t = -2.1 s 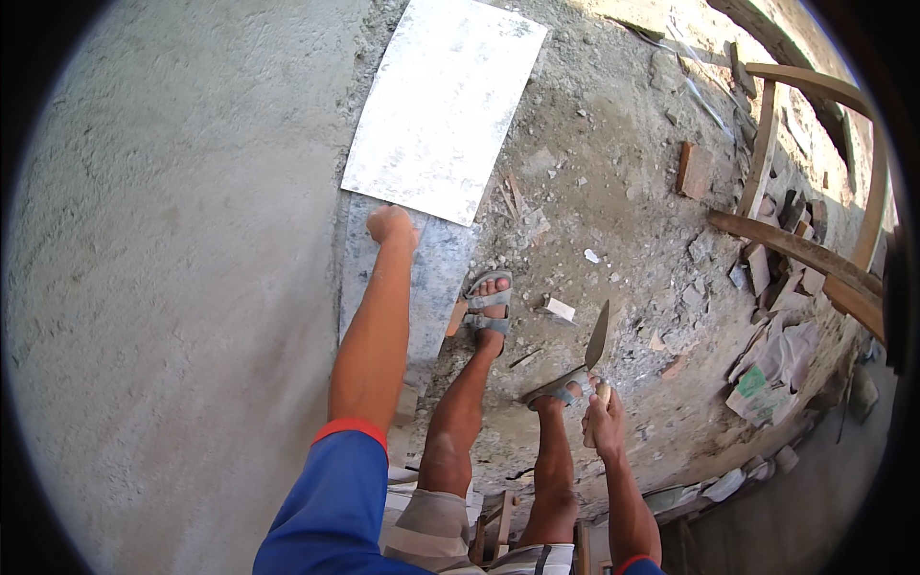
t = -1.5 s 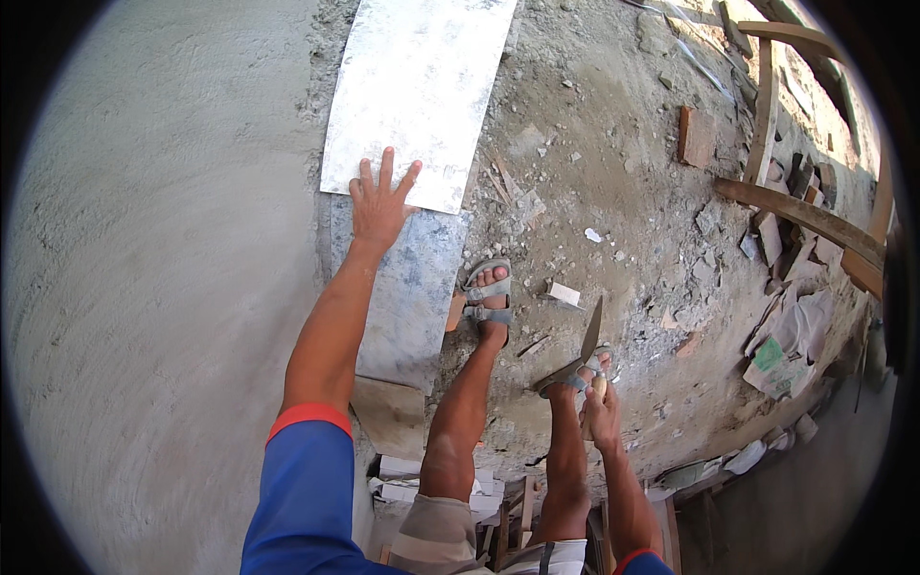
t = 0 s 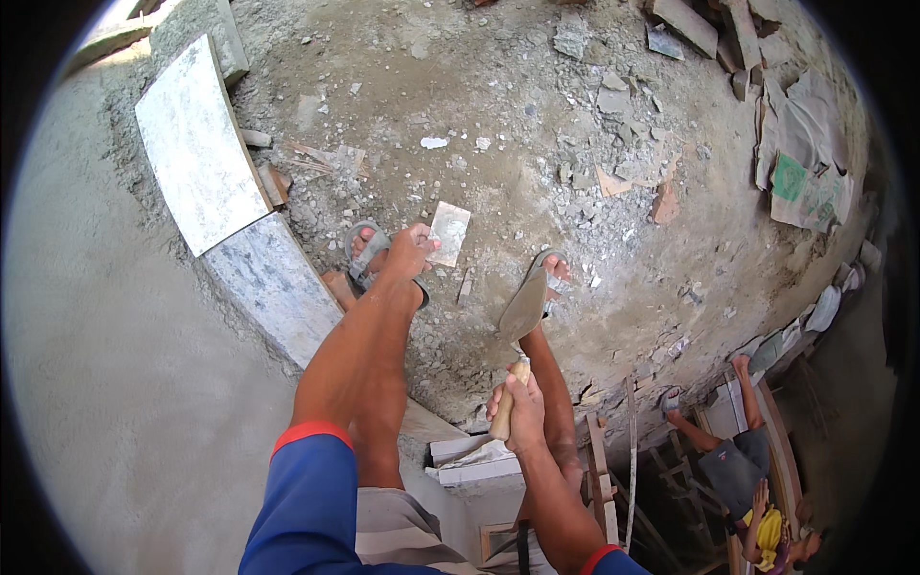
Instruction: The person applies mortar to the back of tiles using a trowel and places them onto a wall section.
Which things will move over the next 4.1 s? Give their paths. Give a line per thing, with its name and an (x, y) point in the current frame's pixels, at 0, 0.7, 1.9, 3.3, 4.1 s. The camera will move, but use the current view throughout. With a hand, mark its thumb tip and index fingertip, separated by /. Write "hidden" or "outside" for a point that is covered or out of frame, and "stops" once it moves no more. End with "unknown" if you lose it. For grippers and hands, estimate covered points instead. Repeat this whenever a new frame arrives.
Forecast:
trowel with wooden handle: (519, 342) (773, 512) outside outside outside
small rectangular tile piece: (448, 233) (743, 441) outside (653, 550) (601, 570)
left hand: (439, 244)/(436, 238) (741, 484)/(751, 452) outside (651, 567)/(650, 560) outside
right hand: (509, 377)/(505, 368) (750, 542)/(747, 535) outside outside outside

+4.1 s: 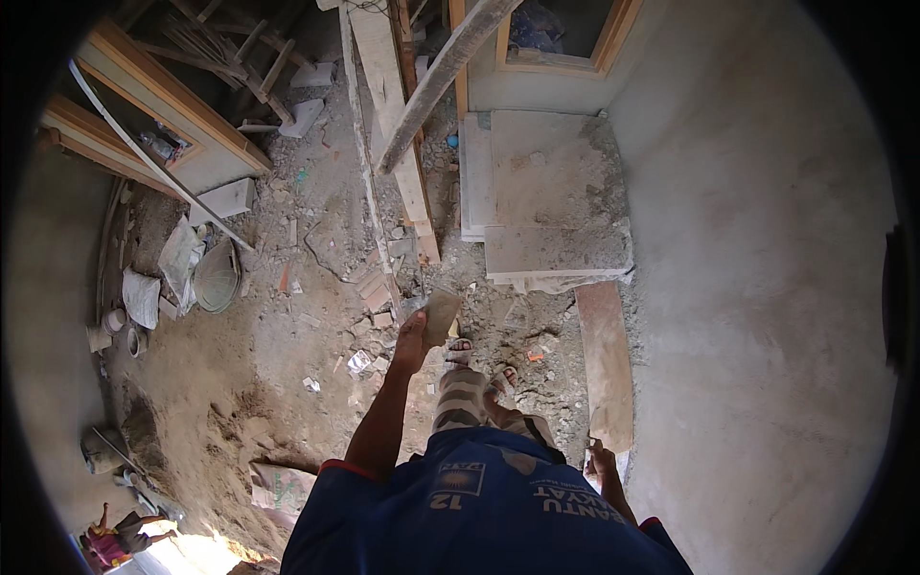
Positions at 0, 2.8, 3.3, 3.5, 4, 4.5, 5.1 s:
trowel with wooden handle: (597, 436) hidden hidden hidden (607, 169) (561, 178) (568, 178)
small rectangular tile piece: (440, 318) hidden (515, 74) stops
square plywood board: (555, 184) (555, 184) (555, 184) (555, 184) (555, 184) (523, 167) (524, 165)
left hand: (394, 330)/(405, 323) (532, 69)/(537, 60) (507, 200)/(496, 194) (497, 208)/(487, 203) (483, 197)/(471, 193) (472, 198)/(459, 192) (465, 185)/(460, 192)

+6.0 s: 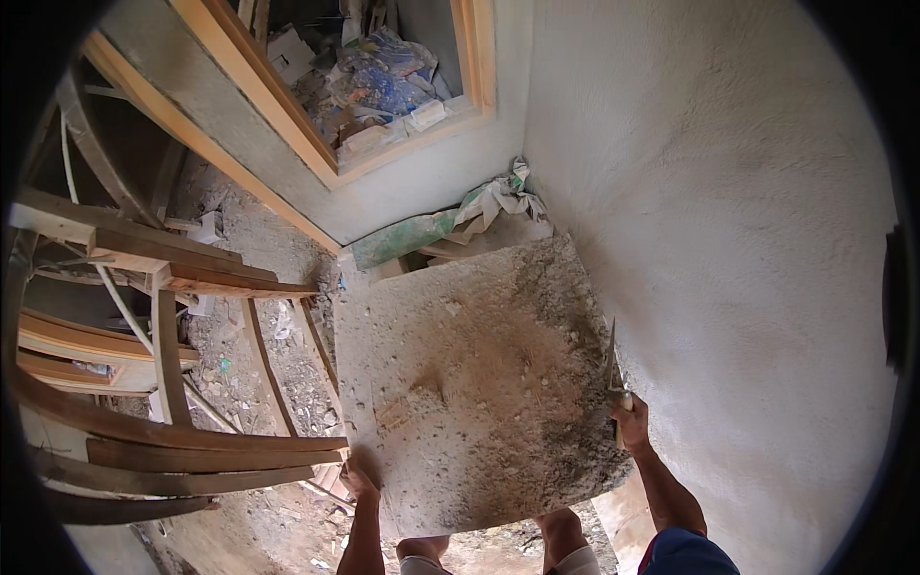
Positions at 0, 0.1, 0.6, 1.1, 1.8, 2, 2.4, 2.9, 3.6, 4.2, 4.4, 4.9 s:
trowel with wooden handle: (618, 384) (632, 425) outside outside outside outside outside outside outside outside outside outside
square plywood board: (474, 388) (485, 414) (475, 548) outside outside outside outside outside outside outside outside outside
left hand: (349, 455)/(357, 452) (350, 492)/(357, 487) outside outside outside unknown
right hand: (612, 410)/(616, 409) (628, 452)/(631, 451) outside outside outside outside outside outside outside outside outside outside

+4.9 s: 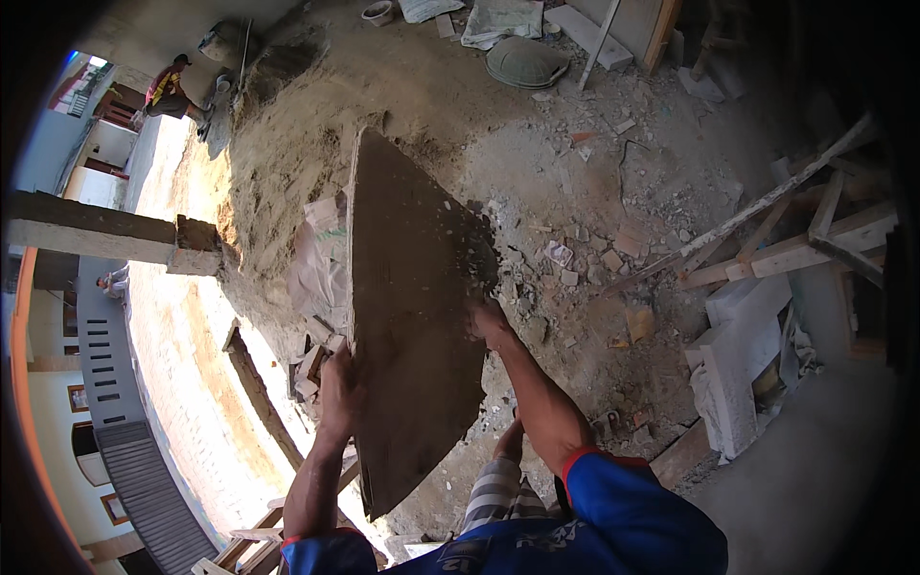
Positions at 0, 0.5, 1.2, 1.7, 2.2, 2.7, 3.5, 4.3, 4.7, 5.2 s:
trowel with wooden handle: (471, 285) (597, 315) (524, 283) (617, 285) (608, 265) (594, 269) (633, 340) (561, 253) (581, 237) (625, 282)
square plywood board: (417, 316) (327, 354) (388, 361) (392, 369) (401, 368) (423, 336) (517, 295) (561, 294) (570, 310) (569, 346)
left hand: (365, 366)/(358, 358) (303, 424)/(293, 418) (332, 413)/(328, 401) (321, 428)/(326, 400) (319, 429)/(316, 404) (313, 402)/(313, 367) (399, 366)/(401, 330) (435, 449)/(430, 407) (425, 494)/(421, 467) (422, 497)/(416, 473)
right hand: (463, 302)/(465, 303) (550, 307)/(545, 308) (510, 301)/(504, 313) (571, 300)/(558, 305) (575, 304)/(573, 311) (567, 305)/(562, 304) (623, 355)/(619, 361) (585, 309)/(602, 293) (606, 288)/(619, 278) (621, 306)/(621, 312)

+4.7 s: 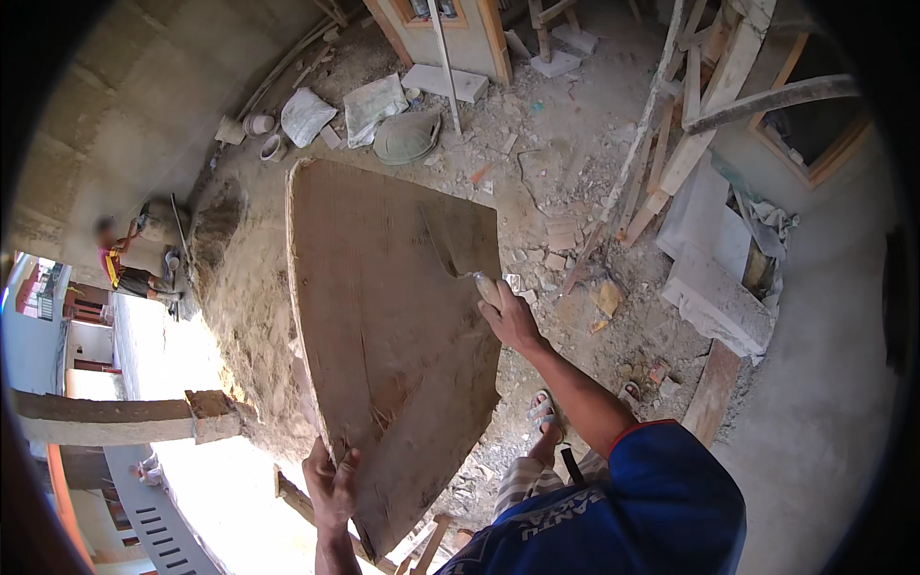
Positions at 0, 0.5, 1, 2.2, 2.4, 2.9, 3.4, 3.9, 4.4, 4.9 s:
trowel with wooden handle: (459, 272) (531, 279) (528, 303) (517, 331) (523, 325) (481, 371) (532, 334) (477, 391) (638, 380) (598, 420)
square plywood board: (397, 333) (419, 351) (419, 361) (381, 346) (375, 363) (365, 359) (383, 358) (389, 351) (465, 404) (456, 416)
left hand: (354, 447)/(352, 436) (363, 457)/(361, 447) (374, 455)/(369, 439) (342, 392)/(341, 380) (331, 395)/(328, 380) (321, 381)/(319, 370) (326, 382)/(327, 374) (367, 374)/(363, 377) (460, 435)/(461, 425) (451, 449)/(447, 442)
right hand: (495, 296)/(506, 283) (536, 298)/(542, 302) (524, 330)/(531, 331) (517, 366)/(522, 368) (512, 367)/(515, 365) (497, 409)/(504, 402) (549, 379)/(554, 375) (501, 406)/(508, 409) (630, 397)/(636, 403) (603, 433)/(607, 436)

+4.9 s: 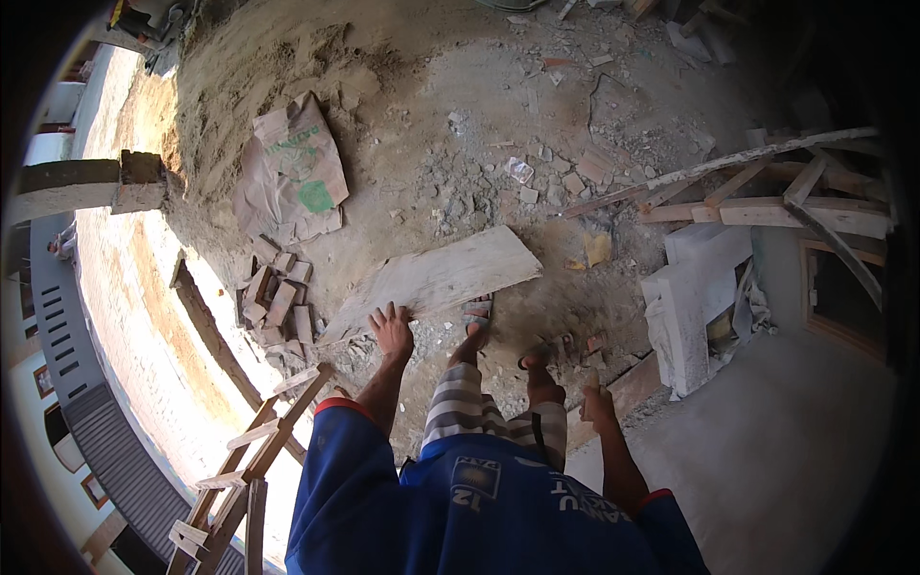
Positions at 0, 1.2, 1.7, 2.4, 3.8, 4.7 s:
trowel with wooden handle: (586, 371) (645, 401) (657, 467) (655, 501) (736, 384) (727, 377)
square plywood board: (434, 283) (521, 289) (719, 385) (761, 424) (710, 310) (702, 304)
left hand: (411, 321)/(407, 309) (502, 313)/(509, 305) (701, 396)/(700, 391) (763, 417)/(761, 410) (732, 305)/(728, 302) (726, 300)/(721, 297)
right hand: (585, 388)/(586, 392) (630, 420)/(629, 425) (647, 472)/(641, 478) (654, 498)/(646, 500) (731, 390)/(733, 390) (723, 389)/(725, 385)

